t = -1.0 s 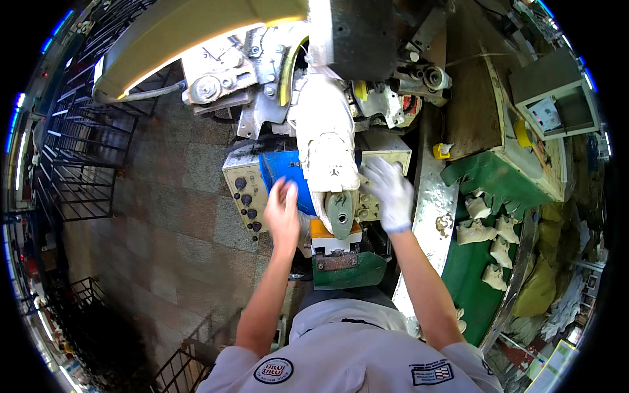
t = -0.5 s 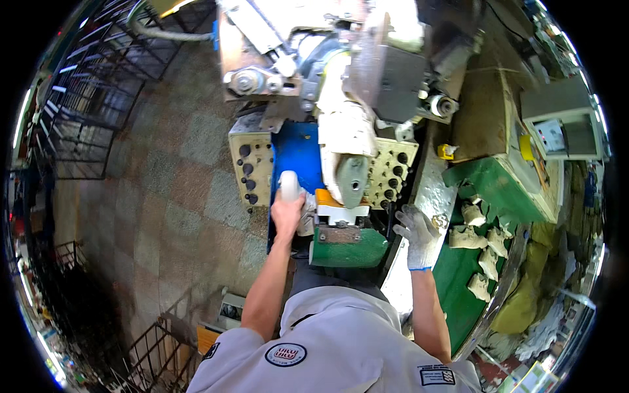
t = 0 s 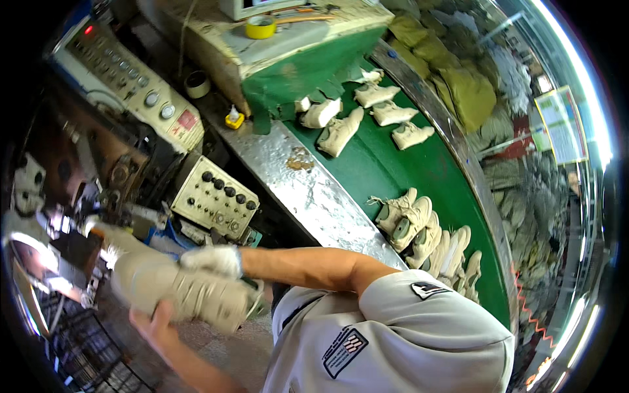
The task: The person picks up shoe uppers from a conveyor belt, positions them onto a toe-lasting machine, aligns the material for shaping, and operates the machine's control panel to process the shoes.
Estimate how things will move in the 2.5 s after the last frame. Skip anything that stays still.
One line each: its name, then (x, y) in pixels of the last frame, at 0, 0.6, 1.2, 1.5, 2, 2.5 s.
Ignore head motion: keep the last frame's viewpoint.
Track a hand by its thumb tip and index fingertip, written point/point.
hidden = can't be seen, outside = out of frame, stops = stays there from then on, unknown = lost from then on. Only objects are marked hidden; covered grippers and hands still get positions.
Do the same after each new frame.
white laced shoe on a green last: (118, 243) (135, 258) (114, 261) (113, 281) (110, 308) (110, 308)
off-white laced shoe: (185, 290) (395, 186) stops
off-white shoe upper on a green last: (340, 133) (342, 133) (267, 203) (177, 243) (126, 255) (132, 257)
left hand: (156, 302)/(139, 285) (140, 270)/(133, 277) (154, 262)/(140, 268) (152, 298)/(136, 288) (113, 258)/(114, 254) (139, 262)/(138, 248)
right hand: (185, 263)/(168, 266) (341, 137)/(351, 140) (297, 187)/(281, 189) (195, 218)/(190, 220) (128, 232)/(130, 229) (137, 232)/(139, 236)

